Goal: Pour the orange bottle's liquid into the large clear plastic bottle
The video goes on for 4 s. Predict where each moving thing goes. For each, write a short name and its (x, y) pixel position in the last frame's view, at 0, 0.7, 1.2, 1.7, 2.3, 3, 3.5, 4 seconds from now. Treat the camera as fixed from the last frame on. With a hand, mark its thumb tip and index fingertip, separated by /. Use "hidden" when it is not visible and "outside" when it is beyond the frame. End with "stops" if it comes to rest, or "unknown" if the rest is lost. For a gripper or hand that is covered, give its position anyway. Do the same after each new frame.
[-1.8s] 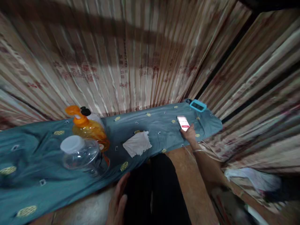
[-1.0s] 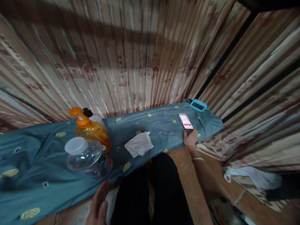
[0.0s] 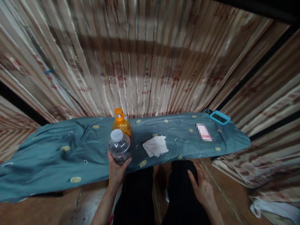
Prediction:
white bottle cap: (117, 135) (117, 136) (115, 137) (106, 138) (106, 134) (108, 135) (107, 136) hidden
left hand: (130, 156)/(114, 147) (129, 158)/(117, 150) (129, 152)/(112, 140) stops
right hand: (188, 173)/(193, 163) (165, 157)/(167, 146) (125, 136)/(127, 121) (110, 142)/(116, 131) (110, 142)/(116, 140) (111, 146)/(118, 130) (111, 144)/(111, 130) unknown

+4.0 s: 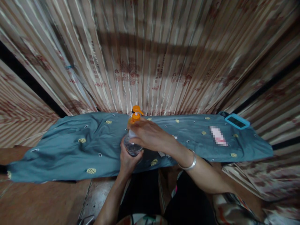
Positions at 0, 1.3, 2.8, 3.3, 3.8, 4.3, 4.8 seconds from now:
white bottle cap: hidden (189, 142) hidden hidden hidden (195, 143) (195, 143)
orange soap bottle: (133, 122) (133, 122) hidden (173, 135) (170, 133) stops
orange pump dispenser with tube: (136, 113) (136, 113) hidden (180, 118) (176, 116) (176, 118) (177, 118)
left hand: (142, 149)/(126, 137) (141, 155)/(127, 144) (133, 173)/(127, 167) (172, 149)/(159, 131) (173, 137)/(165, 127) stops

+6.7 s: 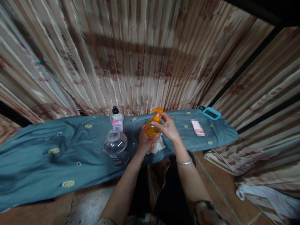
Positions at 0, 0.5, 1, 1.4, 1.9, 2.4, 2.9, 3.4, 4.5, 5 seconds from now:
orange pump dispenser with tube: (157, 116) (158, 115) (162, 106) (169, 94) (177, 79) (187, 74) (191, 74) (193, 74) (209, 119) (181, 129)

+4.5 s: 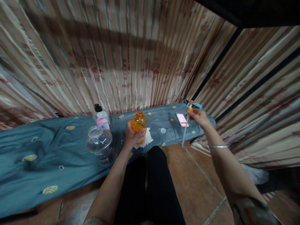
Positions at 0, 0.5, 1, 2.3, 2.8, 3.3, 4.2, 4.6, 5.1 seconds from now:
large clear plastic bottle: (101, 146) (101, 146) (101, 146) (101, 146) (101, 146) (101, 146) (102, 149) (103, 148) (139, 162)
orange pump dispenser with tube: (189, 111) (167, 123) (166, 122) (168, 124) stops
left hand: (144, 129)/(135, 122) (144, 130)/(135, 122) (144, 131)/(136, 123) (145, 134)/(135, 124) (145, 134)/(135, 124) (145, 134)/(134, 124) (112, 161)/(83, 150) (113, 150)/(100, 145) (150, 178)/(143, 158)
right hand: (186, 110)/(187, 109) (167, 126)/(170, 124) (165, 125)/(168, 122) (172, 119)/(174, 118) (177, 118)/(178, 118) unknown

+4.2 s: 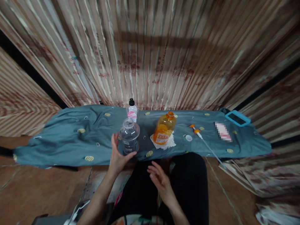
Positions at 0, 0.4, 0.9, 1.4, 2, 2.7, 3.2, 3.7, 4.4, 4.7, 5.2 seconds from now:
large clear plastic bottle: (129, 137) (130, 137) (161, 162) (177, 163) (193, 148) (194, 150) (201, 154) (204, 156) (200, 156) (202, 156) (205, 157)
left hand: (135, 151)/(115, 134) (137, 142)/(127, 133) (172, 183)/(166, 160) (168, 169)/(164, 141) (172, 134)/(163, 118) (171, 136)/(165, 123) (172, 137)/(165, 124) unknown
right hand: (152, 172)/(152, 162) (148, 173)/(146, 168) (176, 166)/(157, 164) (188, 174)/(173, 168) (207, 164)/(195, 155) (211, 165)/(200, 156) (219, 170)/(211, 163) (227, 179)/(217, 170) (217, 186)/(215, 171) (219, 184)/(217, 169) (226, 185)/(219, 169)

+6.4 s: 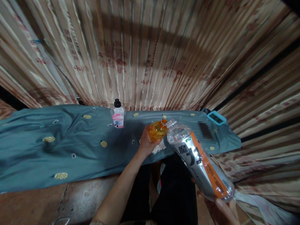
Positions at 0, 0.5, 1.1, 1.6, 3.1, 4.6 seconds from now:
right hand: (217, 192)/(209, 178) (216, 193)/(213, 173) (215, 192)/(210, 180) (216, 190)/(212, 180) (213, 195)/(214, 182) (212, 195)/(216, 177)

